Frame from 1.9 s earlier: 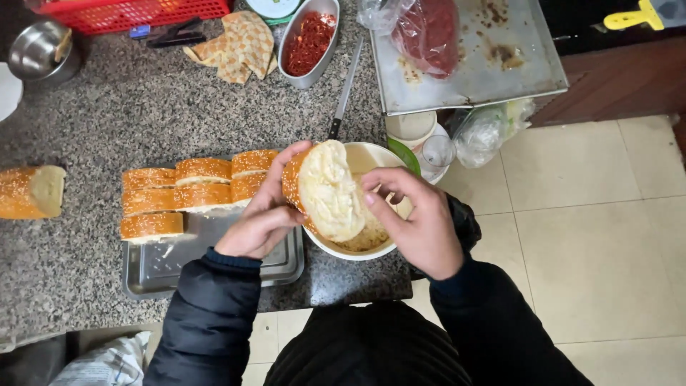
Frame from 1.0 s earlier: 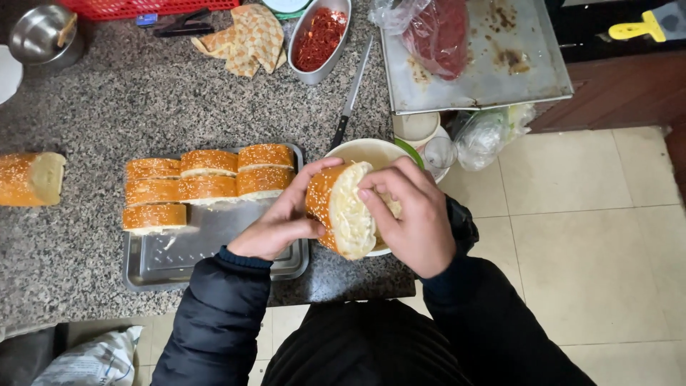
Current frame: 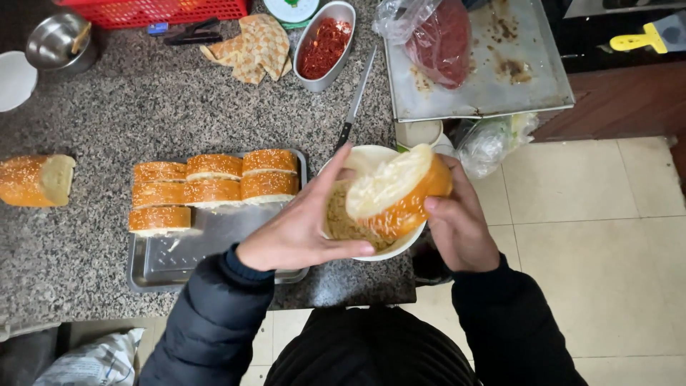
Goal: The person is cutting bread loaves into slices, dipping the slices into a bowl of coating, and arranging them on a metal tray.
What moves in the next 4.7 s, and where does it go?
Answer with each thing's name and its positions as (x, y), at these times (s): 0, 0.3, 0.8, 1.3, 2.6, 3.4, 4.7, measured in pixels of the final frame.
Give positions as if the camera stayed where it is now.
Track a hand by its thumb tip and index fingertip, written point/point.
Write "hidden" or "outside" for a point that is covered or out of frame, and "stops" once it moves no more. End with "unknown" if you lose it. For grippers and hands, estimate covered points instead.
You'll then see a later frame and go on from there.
sesame bread slice: (399, 194) (401, 207) (372, 208) (380, 198) (332, 192) (319, 199) (325, 215)
left hand: (371, 255)/(348, 143) (396, 256)/(427, 163) (365, 234)/(383, 189) (371, 230)/(393, 178) (307, 221)/(307, 148) (295, 226)/(295, 156) (314, 244)/(317, 174)
right hand: (428, 203)/(424, 162) (418, 205)/(411, 171) (465, 175)/(464, 175) (447, 183)/(442, 181) (382, 198)/(372, 193) (390, 198)/(380, 195) (355, 224)/(342, 209)

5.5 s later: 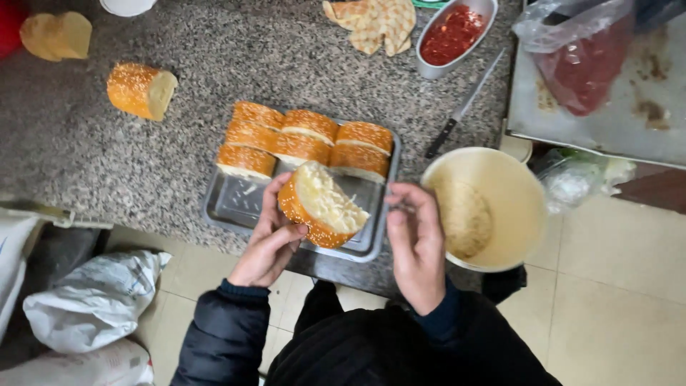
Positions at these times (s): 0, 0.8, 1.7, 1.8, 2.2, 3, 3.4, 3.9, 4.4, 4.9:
sesame bread slice: (320, 206) (301, 179) (296, 176) stops
sesame bread slice: (153, 93) (153, 93) (153, 93) (153, 93) (165, 98) (153, 78) (214, 104) (406, 183) (478, 217) (463, 217)
left hand: (304, 226)/(290, 171) (281, 205)/(270, 176) (248, 186)/(250, 156) (186, 147)/(183, 130) (145, 112)/(160, 140) (148, 72)/(125, 96) (186, 101)/(165, 85) (407, 224)/(387, 134) (464, 241)/(501, 199) (454, 234)/(476, 206)
right hand: (396, 213)/(397, 185) (317, 182)/(333, 183) (322, 180)/(336, 184) (333, 186)/(343, 188) (330, 166)/(330, 171) (337, 183)/(336, 182) (311, 173)/(320, 151) (416, 241)/(454, 180) (608, 230)/(611, 213) (599, 229)/(587, 218)

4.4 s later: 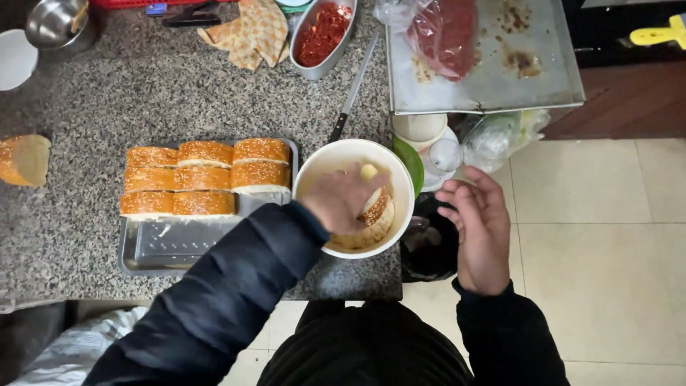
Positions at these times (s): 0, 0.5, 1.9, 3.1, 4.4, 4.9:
sesame bread slice: (370, 202) (365, 203) (316, 190) (318, 199) (304, 191) (290, 189)
left hand: (363, 228)/(388, 179) (360, 222)/(375, 191) (292, 216)/(300, 142) (307, 228)/(320, 156) (285, 219)/(292, 148) (276, 219)/(278, 149)
right hand: (462, 188)/(468, 170) (461, 188)/(455, 179) (349, 207)/(347, 206) (330, 211)/(327, 207) (365, 205)/(358, 180) (376, 203)/(363, 193)

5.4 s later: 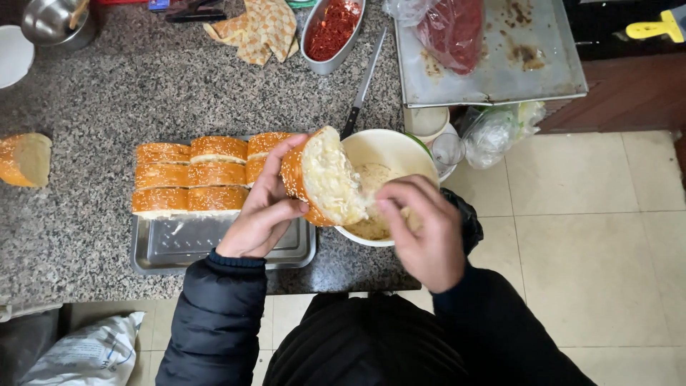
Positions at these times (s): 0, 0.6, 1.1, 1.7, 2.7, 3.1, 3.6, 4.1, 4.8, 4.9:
sesame bread slice: (323, 178) (322, 173) (333, 166) (415, 182) (391, 191) (392, 183) (352, 173) (342, 180) (359, 193) (362, 193)
left hand: (305, 208)/(302, 137) (302, 203)/(302, 130) (316, 199)/(299, 119) (413, 242)/(425, 114) (376, 224)/(396, 183) (376, 204)/(397, 172) (336, 199)/(338, 126) (323, 204)/(330, 133) (340, 213)/(348, 145) (345, 211)/(352, 144)
right hand: (382, 200)/(376, 198) (370, 229)/(354, 208) (358, 225)/(391, 161) (432, 186)/(423, 147) (490, 169)/(480, 160) (485, 169)/(478, 167) (423, 178)/(423, 160) (405, 174)/(400, 172) (426, 161)/(426, 159) (416, 189)/(414, 179)

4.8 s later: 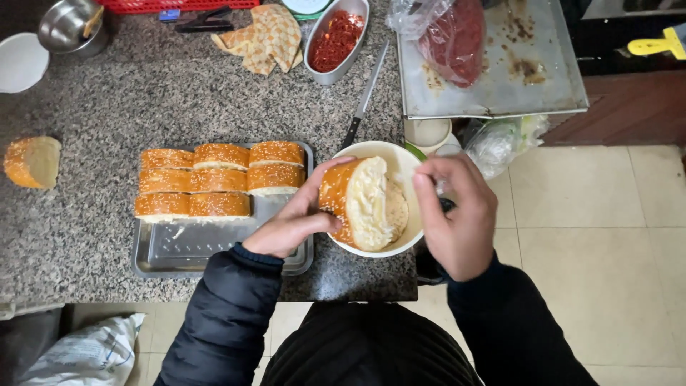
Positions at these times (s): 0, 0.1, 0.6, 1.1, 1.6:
sesame bread slice: (355, 203) (359, 202) (358, 201) (342, 208) (247, 231)
left hand: (336, 222)/(346, 155) (341, 220)/(349, 154) (342, 221)/(347, 155) (332, 236)/(332, 168) (243, 259)/(208, 214)
right hand: (421, 173)/(421, 171) (412, 200)/(410, 191) (425, 193)/(422, 193) (367, 252)/(359, 202) (299, 270)/(301, 239)

